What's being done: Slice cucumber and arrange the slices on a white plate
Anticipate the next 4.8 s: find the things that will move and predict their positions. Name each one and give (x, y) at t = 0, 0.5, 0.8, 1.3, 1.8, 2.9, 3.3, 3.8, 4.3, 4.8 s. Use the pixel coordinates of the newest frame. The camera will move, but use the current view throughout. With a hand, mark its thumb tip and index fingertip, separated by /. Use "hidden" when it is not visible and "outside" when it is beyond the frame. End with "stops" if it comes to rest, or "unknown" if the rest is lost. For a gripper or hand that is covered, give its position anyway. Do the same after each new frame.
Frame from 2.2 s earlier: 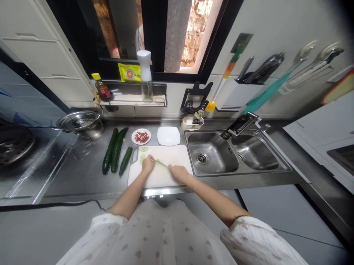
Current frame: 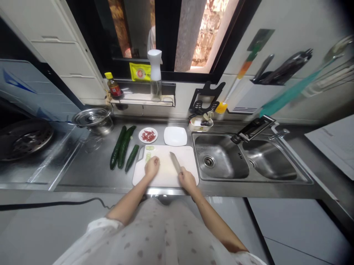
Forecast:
kitchen knife: (176, 164) (176, 164) (176, 164) (174, 164) (175, 164) (175, 164) (174, 164) (174, 164) (172, 171) (172, 172)
cucumber slice: (158, 161) (147, 162) (147, 163) hidden hidden hidden hidden hidden hidden hidden
cucumber slice: (152, 148) (152, 148) (152, 148) (152, 148) (152, 148) (162, 161) (162, 163) stops
left hand: (157, 161)/(158, 161) (146, 163)/(146, 162) (146, 163)/(146, 162) (148, 151)/(148, 148) (151, 149)/(152, 146) (161, 161)/(160, 159) (160, 163)/(161, 162) (159, 161)/(158, 158) stops

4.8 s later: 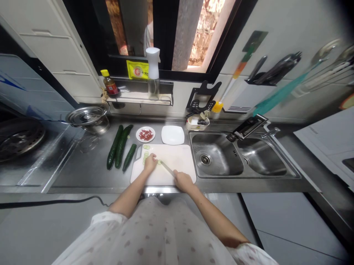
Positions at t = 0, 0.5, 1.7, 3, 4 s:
right hand: (177, 178)/(175, 175) (176, 177)/(174, 175) (176, 175)/(173, 173) (175, 174)/(172, 173) (175, 171)/(173, 170)

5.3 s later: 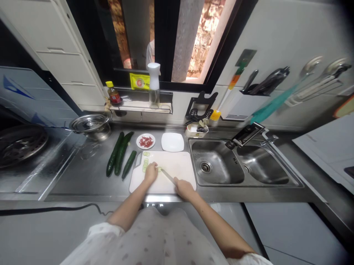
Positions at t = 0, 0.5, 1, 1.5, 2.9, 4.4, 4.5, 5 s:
kitchen knife: (169, 177) (174, 172) (175, 167) (175, 167) (174, 167) (171, 171) (170, 174) (170, 176)
cucumber slice: (148, 155) (148, 155) (148, 155) (148, 155) (148, 155) (148, 155) (160, 168) (160, 169)
left hand: (155, 168)/(157, 166) (157, 169)/(158, 167) (158, 170)/(158, 167) (157, 171)/(158, 170) (145, 157)/(144, 155) (157, 167)/(157, 165) stops
right hand: (179, 186)/(175, 182) (180, 181)/(178, 179) (179, 177)/(177, 175) (179, 177)/(178, 176) (178, 177)/(177, 175) (178, 179)/(176, 177) (178, 181)/(175, 179) (179, 185)/(175, 181)

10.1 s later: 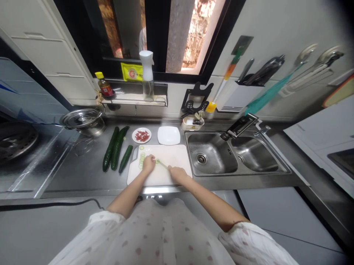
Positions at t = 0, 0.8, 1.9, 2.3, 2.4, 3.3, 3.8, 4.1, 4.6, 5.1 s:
cucumber slice: (157, 162) (157, 161) (157, 165) (143, 167) (142, 167) hidden hidden hidden hidden hidden
cucumber slice: (142, 148) (142, 148) (142, 148) (142, 148) (142, 148) (142, 148) (142, 148) (144, 147) (157, 161) (157, 160)
left hand: (152, 160)/(154, 158) (155, 162)/(155, 159) (155, 165)/(157, 164) (142, 167)/(143, 166) (141, 167)/(141, 166) (140, 156)/(140, 153) (142, 149)/(141, 147) (144, 148)/(143, 147) (155, 159)/(157, 159) (156, 159)/(158, 158)

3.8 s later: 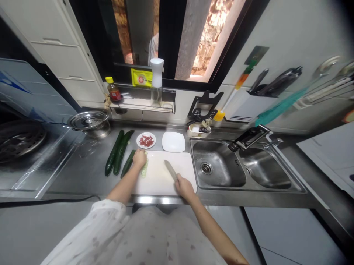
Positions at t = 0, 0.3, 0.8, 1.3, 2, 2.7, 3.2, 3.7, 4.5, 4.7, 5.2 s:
kitchen knife: (172, 172) (172, 172) (172, 171) (172, 171) (169, 178) stops
cucumber slice: (145, 153) (147, 153) (160, 169) stops
left hand: (145, 154)/(145, 153) (148, 154)/(147, 152) (158, 166)/(160, 166) (159, 166)/(161, 165) (156, 165)/(157, 165) stops
right hand: (178, 181)/(176, 179) (178, 181)/(176, 179) (178, 181)/(176, 179) (178, 181)/(176, 178) (177, 187)/(174, 184) (176, 188)/(173, 184) (174, 187)/(172, 184) (174, 183)/(170, 181) stops

